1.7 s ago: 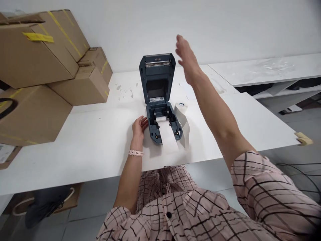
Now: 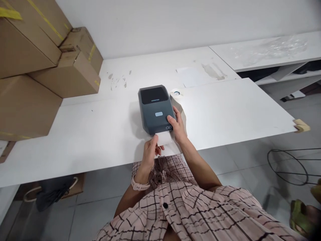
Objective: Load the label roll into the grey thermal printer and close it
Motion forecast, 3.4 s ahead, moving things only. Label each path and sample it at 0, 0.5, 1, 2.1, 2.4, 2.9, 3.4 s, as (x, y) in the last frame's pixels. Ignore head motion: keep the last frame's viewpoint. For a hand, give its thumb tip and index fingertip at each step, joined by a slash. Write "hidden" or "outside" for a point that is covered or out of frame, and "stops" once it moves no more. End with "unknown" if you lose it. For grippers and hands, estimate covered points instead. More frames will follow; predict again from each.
grey thermal printer: (156, 110) (156, 111) (156, 108) (153, 96) stops
small white label roll: hidden hidden hidden (157, 112) (156, 113) (215, 114) hidden
left hand: (158, 136)/(162, 149) (149, 134)/(151, 144) unknown
right hand: (168, 116)/(172, 106) (158, 121)/(153, 106) (174, 114)/(168, 93) (157, 105)/(151, 105) (156, 111)/(150, 113) (213, 116)/(207, 108) unknown

